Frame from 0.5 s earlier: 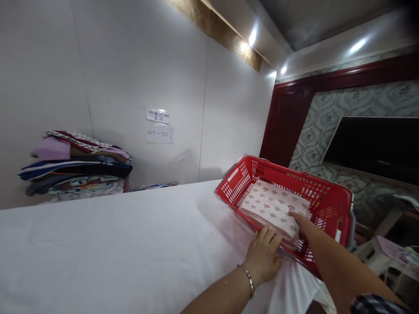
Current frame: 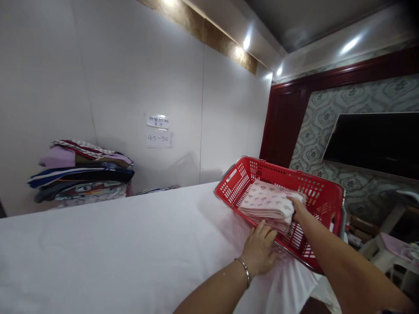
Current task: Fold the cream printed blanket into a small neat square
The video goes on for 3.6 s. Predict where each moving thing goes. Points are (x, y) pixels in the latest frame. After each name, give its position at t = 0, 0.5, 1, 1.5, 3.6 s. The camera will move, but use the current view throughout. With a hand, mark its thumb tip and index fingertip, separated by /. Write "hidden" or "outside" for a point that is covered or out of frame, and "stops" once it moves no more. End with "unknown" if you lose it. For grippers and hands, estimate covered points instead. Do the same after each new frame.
red plastic basket: (282, 209) (284, 214) (261, 238) hidden hidden
folded mushroom-print blanket: (270, 200) (294, 158) (281, 189) (170, 287) outside
cream blanket with small prints: (272, 222) (274, 185) (248, 232) hidden hidden
left hand: (279, 257)/(279, 233) (286, 232)/(286, 207) (266, 242)/(261, 226) outside/(103, 290) unknown
right hand: (283, 194)/(282, 195) (312, 155)/(306, 151) (327, 185)/(301, 181) (211, 272)/(196, 269) outside

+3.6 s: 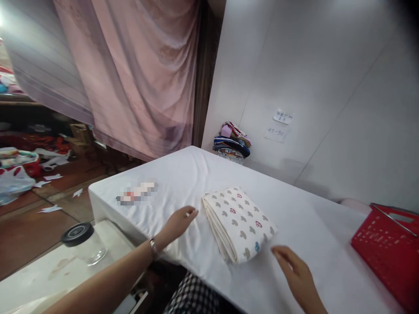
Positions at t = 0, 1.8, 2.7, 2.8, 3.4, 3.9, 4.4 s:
folded mushroom-print blanket: (240, 218) (249, 235) (187, 162) stops
cream blanket with small prints: hidden (235, 221) (235, 221) (235, 221) (234, 220) (228, 226) (231, 224)
left hand: (198, 213)/(197, 215) (223, 225)/(232, 216) (185, 179)/(181, 181) (197, 197)/(192, 198) (222, 222)/(216, 221) (215, 217)/(214, 218) (218, 212)/(222, 220)

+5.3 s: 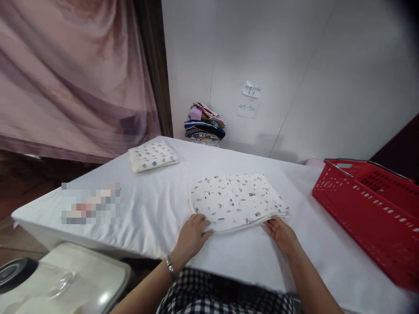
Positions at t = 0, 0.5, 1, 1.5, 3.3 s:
cream blanket with small prints: (236, 201) (232, 210) (233, 211) (238, 214) (241, 206)
left hand: (212, 232)/(213, 226) (175, 206)/(176, 207) (181, 199)/(179, 211) (193, 226)/(186, 229) (219, 171)/(219, 172)
right hand: (274, 215)/(270, 215) (280, 240)/(281, 252) (262, 235)/(263, 219) (292, 215)/(290, 213) (269, 166)/(269, 159)

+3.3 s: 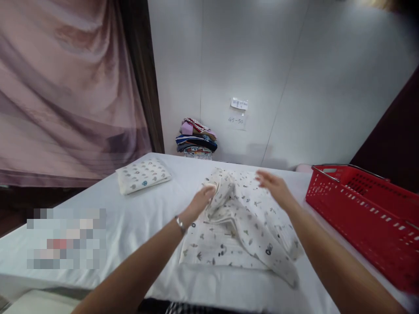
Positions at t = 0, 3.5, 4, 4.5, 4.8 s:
red plastic basket: (367, 216) (409, 208) (405, 206) (383, 209) (383, 209)
cream blanket with small prints: (239, 222) hidden hidden hidden (225, 224)
right hand: (262, 178)/(262, 171) (418, 209)/outside (390, 210)/(388, 199) (257, 245)/(248, 233) (288, 201)/(281, 193)

